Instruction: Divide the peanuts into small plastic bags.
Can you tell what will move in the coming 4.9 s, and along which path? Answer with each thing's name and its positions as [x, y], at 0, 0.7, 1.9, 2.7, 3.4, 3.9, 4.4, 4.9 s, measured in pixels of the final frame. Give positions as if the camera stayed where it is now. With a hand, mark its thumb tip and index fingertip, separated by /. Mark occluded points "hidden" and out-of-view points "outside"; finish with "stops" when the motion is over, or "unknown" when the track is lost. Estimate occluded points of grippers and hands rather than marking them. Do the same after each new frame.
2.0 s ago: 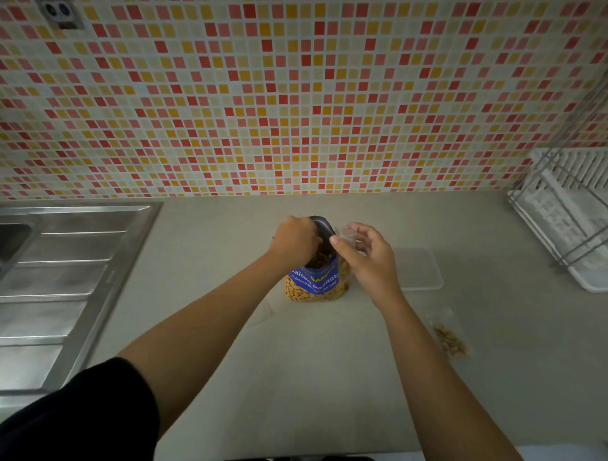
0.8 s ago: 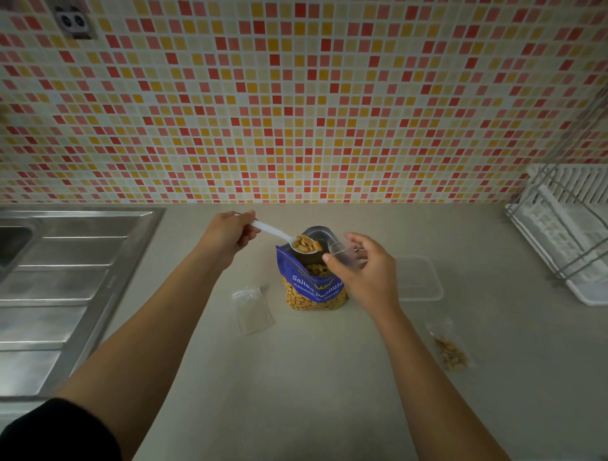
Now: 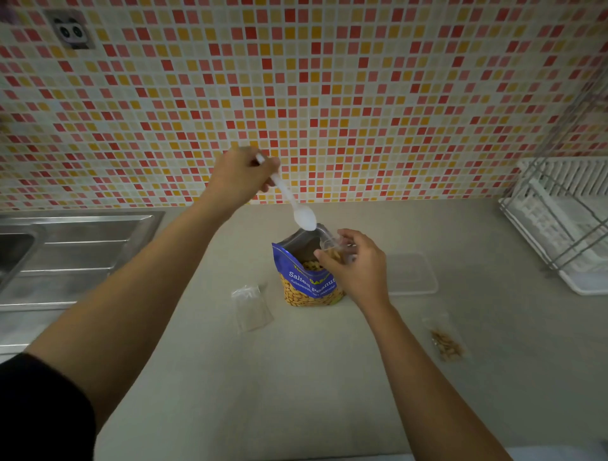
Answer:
white plastic spoon: [288, 194] hidden [284, 245] stops
small clear plastic bag: [336, 254] [356, 244] [422, 332] [416, 339] stops
left hand: [278, 156]/[279, 169] [329, 242]/[327, 222] [368, 338]/[358, 325] [361, 347]/[348, 327] [238, 316]/[232, 303] [244, 304]/[241, 291] [236, 290]/[233, 293] [237, 299]/[240, 299]
right hand: [317, 250]/[338, 231] [354, 218]/[370, 215] [427, 318]/[425, 321] [420, 322]/[428, 320] [279, 355]/[290, 341] [280, 357]/[291, 334] [282, 347]/[290, 329] [253, 335]/[263, 314]

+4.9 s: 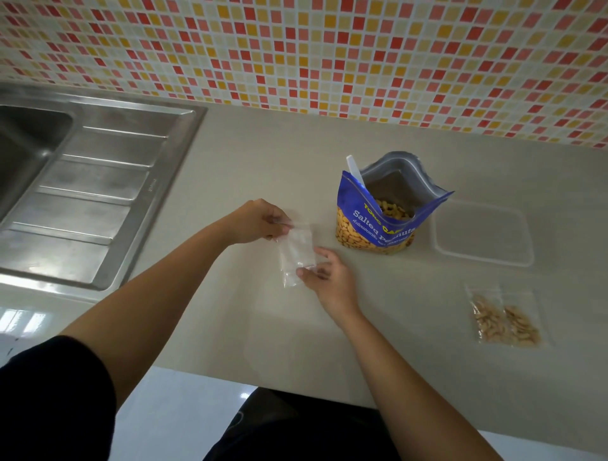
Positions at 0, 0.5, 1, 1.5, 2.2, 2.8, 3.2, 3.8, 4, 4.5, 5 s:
small clear plastic bag: [298, 257] [332, 265] [330, 267] [334, 278] [354, 287] [366, 278] [361, 279] [363, 270] [365, 280] [371, 277] [412, 264]
stack of empty clear plastic bags: [295, 246] [296, 252] [316, 268] stops
left hand: [285, 229]/[288, 228] [290, 242]/[282, 221] [316, 254]/[319, 240] [323, 269]/[326, 270] [334, 269]/[338, 274] [351, 263]/[357, 271] [332, 262]/[337, 266] [325, 265]/[335, 268] [341, 269]/[346, 272] [351, 267]/[352, 270] [373, 166]/[361, 164]
right hand: [298, 271]/[312, 251] [333, 276]/[338, 264] [334, 275]/[341, 259] [349, 284]/[367, 248] [373, 294]/[392, 264] [382, 285]/[402, 260] [390, 286]/[403, 260] [411, 283]/[419, 269] [357, 309]/[374, 261] [350, 290]/[363, 255] [390, 273]/[410, 237]

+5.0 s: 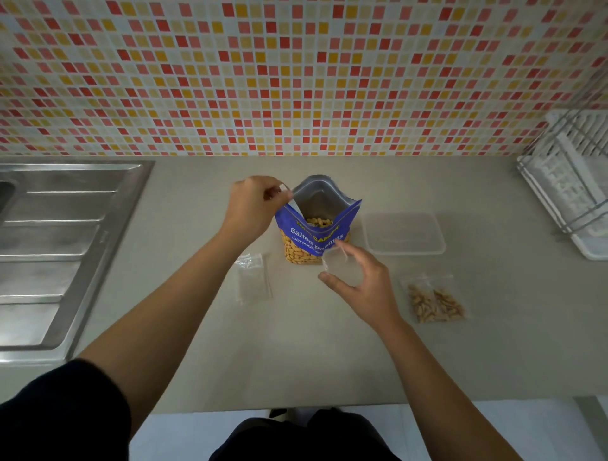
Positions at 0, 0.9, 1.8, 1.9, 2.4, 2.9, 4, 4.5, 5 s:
white plastic spoon: [294, 203] [314, 207] [293, 200] [290, 199] [279, 169] [296, 155] [311, 212] [305, 201] [278, 178]
small clear plastic bag: [338, 264] [353, 232] [360, 226] [365, 220] [341, 203] [332, 195] [356, 210] [362, 203] [345, 204]
left hand: [292, 191]/[285, 191] [296, 187]/[306, 195] [250, 181]/[260, 186] [247, 181]/[257, 186] [237, 143]/[248, 148] [275, 110]/[281, 123] [306, 187]/[304, 193] [273, 172]/[282, 181] [242, 147]/[250, 155]
right hand: [321, 274]/[335, 243] [338, 239]/[349, 207] [340, 230]/[352, 204] [344, 223]/[359, 198] [320, 206]/[340, 179] [310, 192]/[330, 171] [341, 192]/[349, 186] [348, 188]/[358, 179] [324, 204]/[344, 180]

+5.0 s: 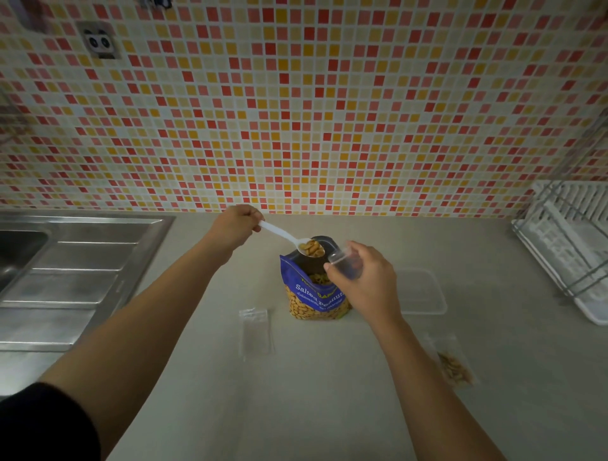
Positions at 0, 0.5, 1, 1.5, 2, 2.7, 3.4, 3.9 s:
white plastic spoon: [287, 236] [314, 215] [307, 264] hidden hidden [290, 258] stops
small clear plastic bag: [347, 263] [337, 256] [363, 257] [349, 232] [354, 232] [394, 273] [399, 370] [398, 366]
left hand: [256, 210]/[263, 217] [301, 173]/[302, 181] [302, 241]/[301, 237] [340, 246]/[335, 230] [352, 247]/[354, 239] [386, 278]/[386, 289] [350, 368]/[342, 360] [344, 362]/[337, 349]
right hand: [327, 263]/[346, 241] [316, 253]/[333, 235] [354, 234]/[368, 235] [344, 199]/[348, 210] [362, 211]/[364, 209] [399, 246]/[396, 244] [399, 349]/[398, 350] [402, 341]/[410, 331]

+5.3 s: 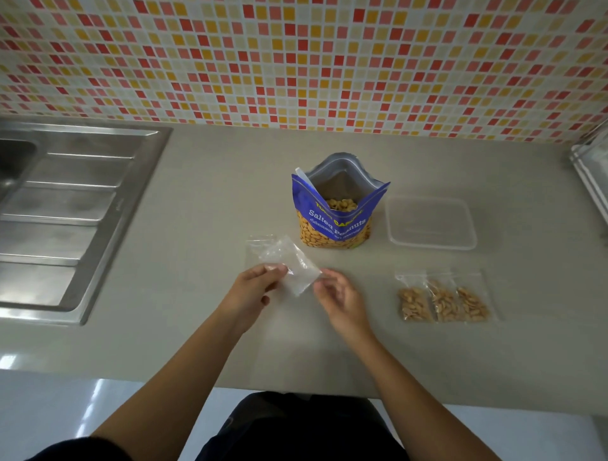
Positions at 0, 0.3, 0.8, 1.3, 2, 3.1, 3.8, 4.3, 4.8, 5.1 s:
white plastic spoon: [305, 179] [305, 179] [305, 179] [305, 179] [305, 179] [305, 179] [324, 181] [330, 195] [324, 176] [311, 172]
small clear plastic bag: [293, 266] [306, 275] [318, 290] [328, 285] [335, 271] [340, 254] [381, 206] [378, 204] [390, 201] [387, 192]
left hand: [286, 269]/[286, 272] [286, 262]/[295, 265] [305, 289]/[311, 279] [319, 276]/[327, 275] [308, 264]/[314, 260] [289, 176]/[284, 176] [331, 147]/[321, 153] [324, 170]/[325, 184] [300, 143]/[308, 155] [277, 141]/[286, 154]
right hand: [311, 286]/[316, 273] [311, 280]/[333, 262] [329, 289]/[344, 254] [333, 283]/[349, 251] [361, 268]/[372, 247] [323, 268]/[337, 235] [366, 210]/[380, 180] [362, 212]/[374, 181] [366, 209]/[380, 181] [362, 201]/[383, 168]

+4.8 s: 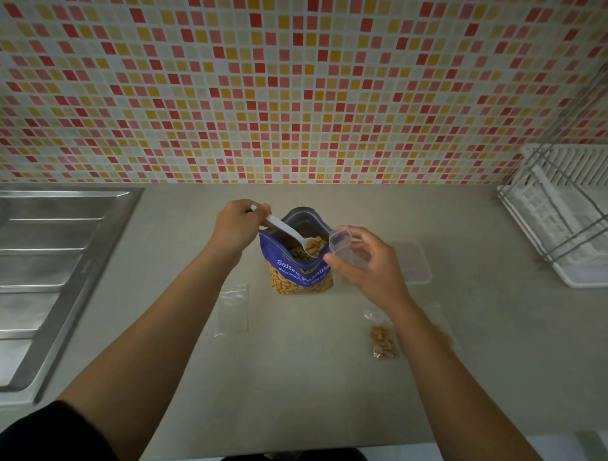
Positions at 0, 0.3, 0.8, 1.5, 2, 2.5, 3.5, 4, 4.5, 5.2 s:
white plastic spoon: [287, 229] [275, 226] [263, 188] [281, 204] [304, 233] [292, 225] [281, 181] [285, 226] [282, 225] [277, 225]
small clear plastic bag: [346, 248] [343, 241] [322, 229] [340, 235] [345, 239] [344, 239] [321, 230] [338, 231] [345, 222] [356, 216]
left hand: [264, 202]/[272, 211] [243, 201]/[252, 212] [229, 156]/[238, 166] [268, 174]/[270, 185] [296, 210]/[295, 225] [266, 197]/[272, 208] [260, 138]/[265, 151] [273, 189]/[273, 199] [302, 216]/[302, 206] [349, 237]/[348, 235]
right hand: [325, 257]/[336, 231] [321, 250]/[337, 220] [300, 238]/[319, 211] [324, 224]/[339, 208] [329, 236]/[336, 225] [327, 237]/[336, 223] [298, 229]/[317, 205] [323, 215]/[341, 209] [340, 195]/[354, 197] [360, 216]/[362, 210]

